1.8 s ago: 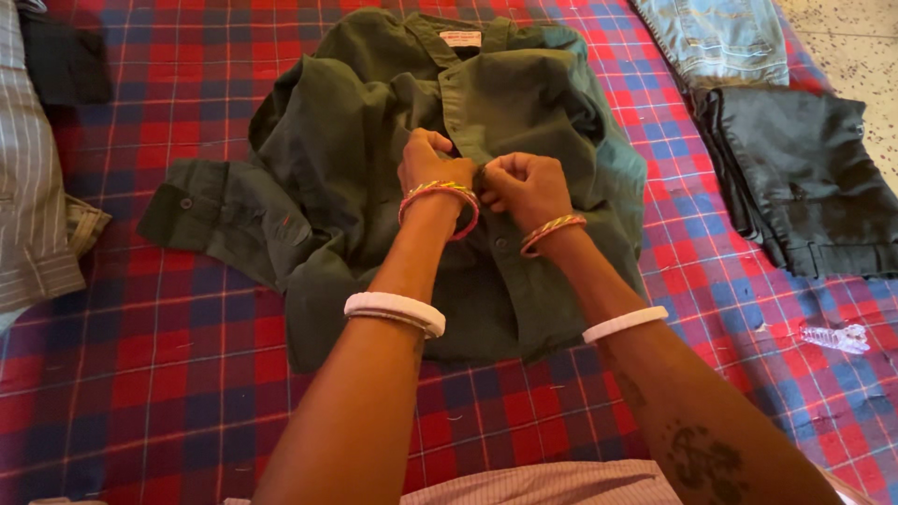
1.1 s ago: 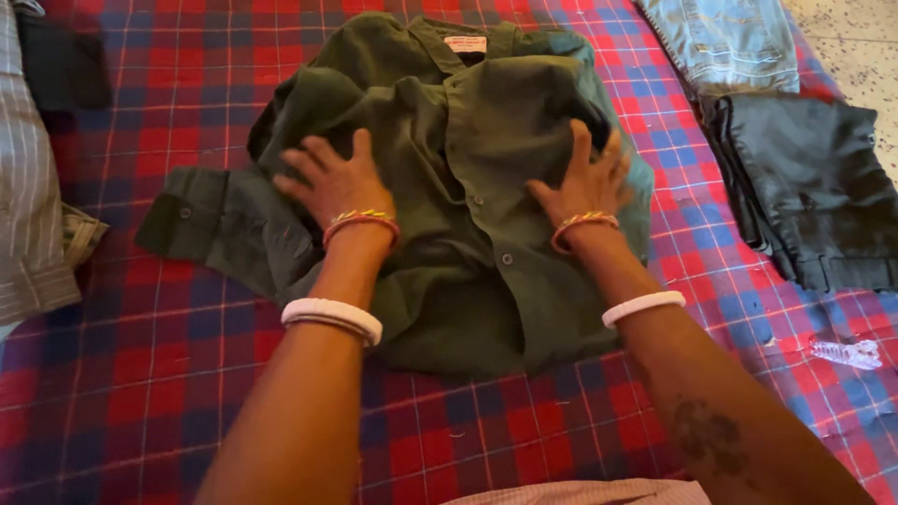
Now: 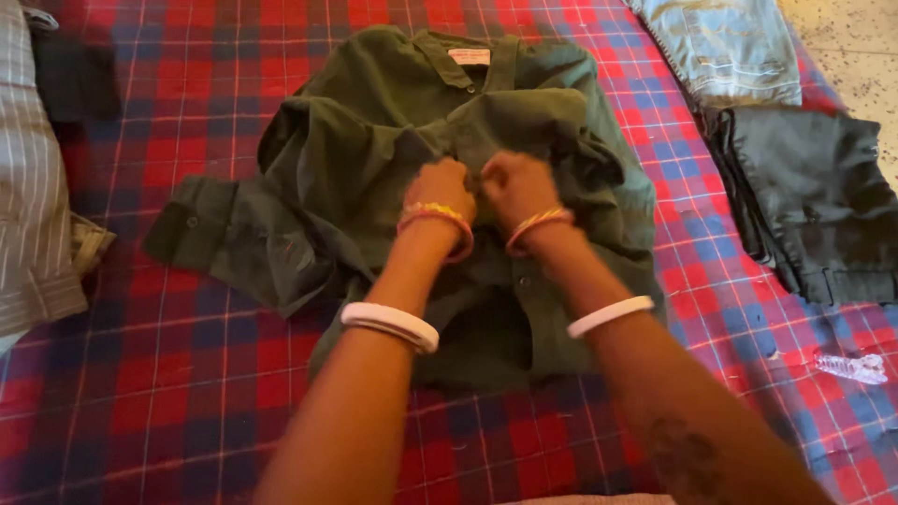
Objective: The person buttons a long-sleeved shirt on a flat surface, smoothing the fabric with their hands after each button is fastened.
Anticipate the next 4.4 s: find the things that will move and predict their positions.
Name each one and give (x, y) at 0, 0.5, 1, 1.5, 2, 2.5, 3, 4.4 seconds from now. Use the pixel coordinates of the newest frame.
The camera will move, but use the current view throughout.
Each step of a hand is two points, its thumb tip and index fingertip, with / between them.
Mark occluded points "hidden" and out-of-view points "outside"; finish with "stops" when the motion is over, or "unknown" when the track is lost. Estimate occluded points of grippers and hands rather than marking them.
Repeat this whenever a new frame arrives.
left hand: (461, 192)/(456, 187) (456, 213)/(443, 204) (446, 220)/(449, 202) (453, 159)/(451, 163) (465, 156)/(463, 157) (489, 156)/(475, 159) (481, 154)/(473, 153) (364, 200)/(336, 141)
right hand: (479, 179)/(485, 171) (483, 196)/(494, 194) (494, 182)/(501, 176) (496, 169)/(499, 172) (491, 165)/(493, 160) (495, 159)/(497, 169) (492, 162)/(493, 167) (549, 198)/(616, 137)

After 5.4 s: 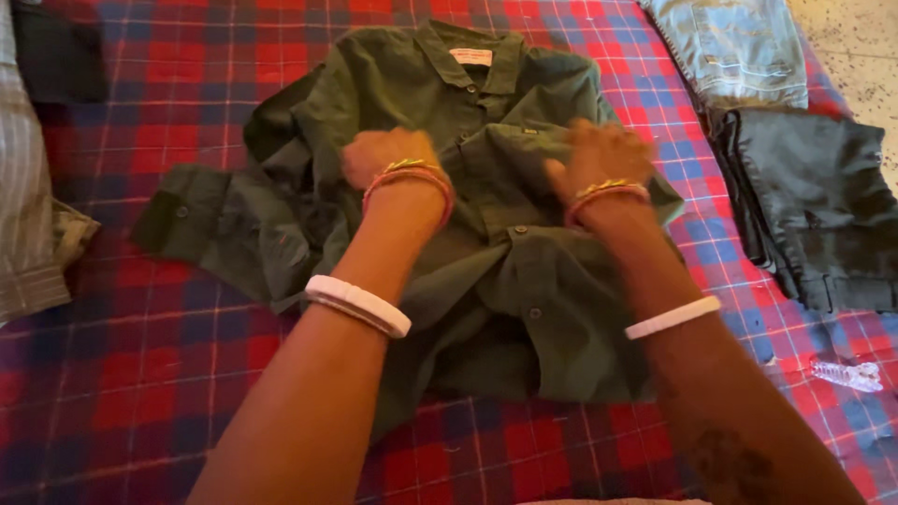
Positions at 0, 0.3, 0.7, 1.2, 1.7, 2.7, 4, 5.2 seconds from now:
dark green long-sleeved shirt: (456, 217) (461, 223) (457, 219) (460, 219) (466, 222) (464, 217) (461, 231) (467, 250)
left hand: (420, 185)/(411, 177) (459, 198)/(455, 183) (446, 197)/(446, 193) (456, 198)/(458, 196) (472, 168)/(471, 169) (474, 168)/(481, 167) (437, 178)/(431, 146) (384, 245)/(368, 238)
right hand: (554, 167)/(579, 141) (474, 212)/(490, 190) (485, 196)/(489, 192) (497, 189)/(502, 182) (495, 178)/(499, 174) (501, 173)/(498, 175) (508, 166)/(517, 155) (581, 235)/(586, 202)

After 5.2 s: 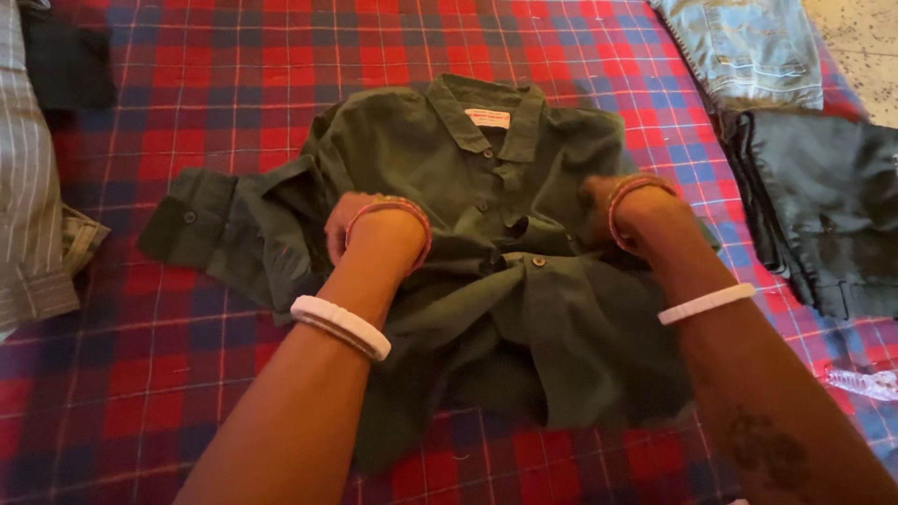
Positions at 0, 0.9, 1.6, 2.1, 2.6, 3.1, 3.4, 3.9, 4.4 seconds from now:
left hand: (391, 250)/(375, 242) (478, 212)/(471, 199) (492, 171)/(478, 169) (493, 169)/(492, 172) (494, 193)/(475, 165) (482, 223)/(470, 216) (480, 227)/(476, 223) (480, 226)/(484, 223) (488, 180)/(469, 182)
right hand: (589, 243)/(594, 208) (499, 218)/(519, 212) (521, 167)/(519, 175) (523, 177)/(521, 180) (526, 176)/(527, 167) (524, 217)/(539, 225) (536, 210)/(540, 203) (530, 212)/(535, 218) (533, 175)/(535, 188)

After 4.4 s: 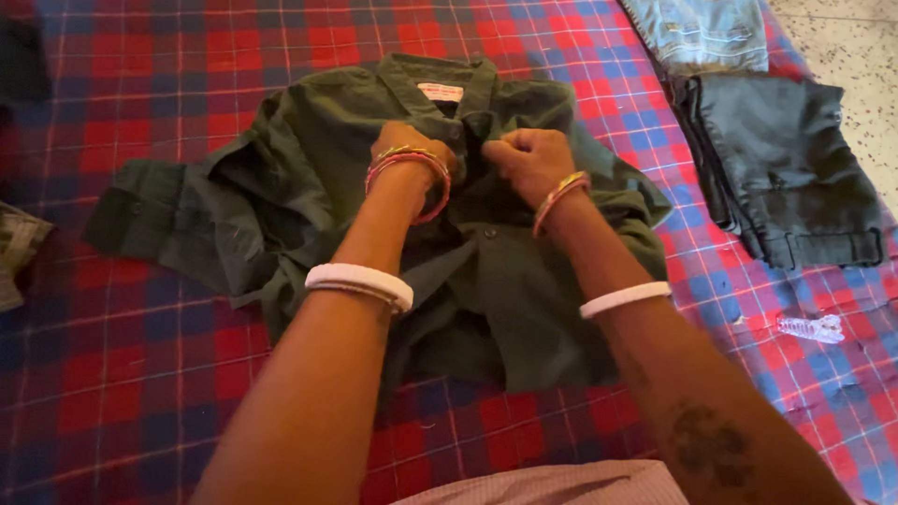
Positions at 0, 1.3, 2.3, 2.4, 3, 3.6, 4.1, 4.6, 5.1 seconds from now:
left hand: (446, 153)/(428, 158) (463, 151)/(455, 154) (454, 190)/(431, 153) (433, 207)/(419, 190) (425, 229)/(410, 218) (444, 179)/(443, 164) (435, 173)/(438, 169) (434, 167)/(438, 165) (450, 149)/(447, 149)
right hand: (491, 146)/(495, 159) (480, 159)/(480, 161) (469, 162)/(483, 146) (468, 191)/(477, 170) (459, 169)/(481, 166) (475, 182)/(482, 176) (478, 185)/(481, 192) (484, 175)/(490, 180) (467, 151)/(470, 152)

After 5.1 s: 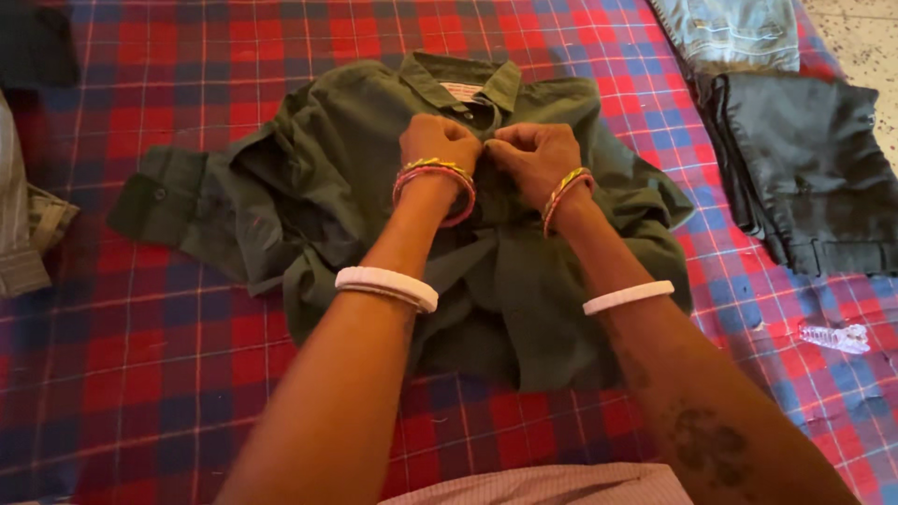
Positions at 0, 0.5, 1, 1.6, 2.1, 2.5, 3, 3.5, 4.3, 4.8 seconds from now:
left hand: (473, 142)/(470, 142) (468, 131)/(474, 128) (486, 142)/(463, 144) (472, 140)/(469, 152) (455, 140)/(445, 112) (437, 143)/(425, 140) (457, 128)/(454, 117) (446, 130)/(452, 104) (449, 122)/(454, 119) (455, 129)/(462, 118)
right hand: (490, 145)/(492, 146) (497, 136)/(497, 141) (488, 149)/(492, 154) (500, 143)/(495, 157) (480, 123)/(495, 121) (468, 132)/(479, 124) (493, 131)/(495, 129) (475, 140)/(495, 150) (508, 132)/(509, 131) (492, 127)/(504, 125)

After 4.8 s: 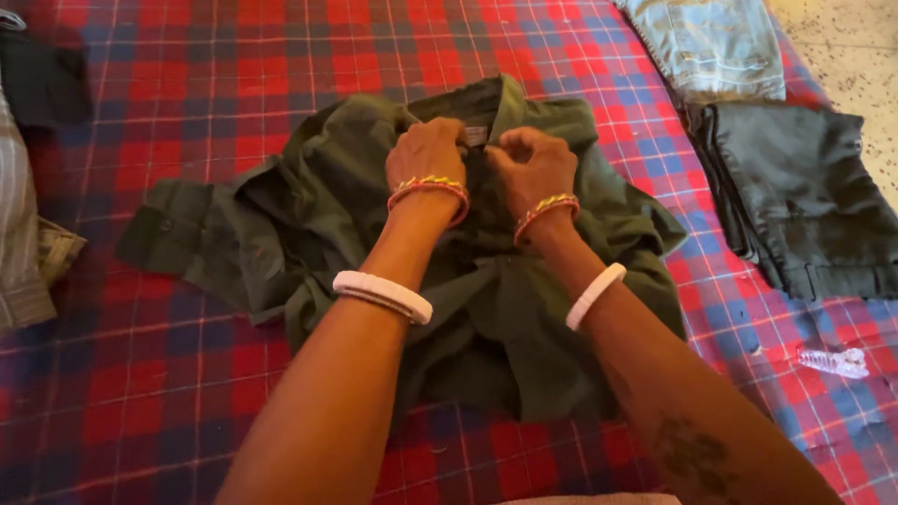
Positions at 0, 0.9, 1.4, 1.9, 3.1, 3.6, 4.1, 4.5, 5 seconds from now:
left hand: (452, 150)/(459, 140) (461, 152)/(466, 136) (463, 143)/(468, 133) (467, 133)/(474, 123) (470, 154)/(473, 145) (481, 155)/(456, 140) (465, 150)/(442, 128) (468, 155)/(459, 124) (480, 157)/(478, 127)
right hand: (489, 148)/(501, 146) (491, 149)/(498, 146) (489, 152)/(494, 149) (489, 140)/(491, 139) (491, 160)/(491, 167) (487, 166)/(493, 161) (492, 148)/(485, 154) (491, 157)/(486, 167) (500, 159)/(497, 164)

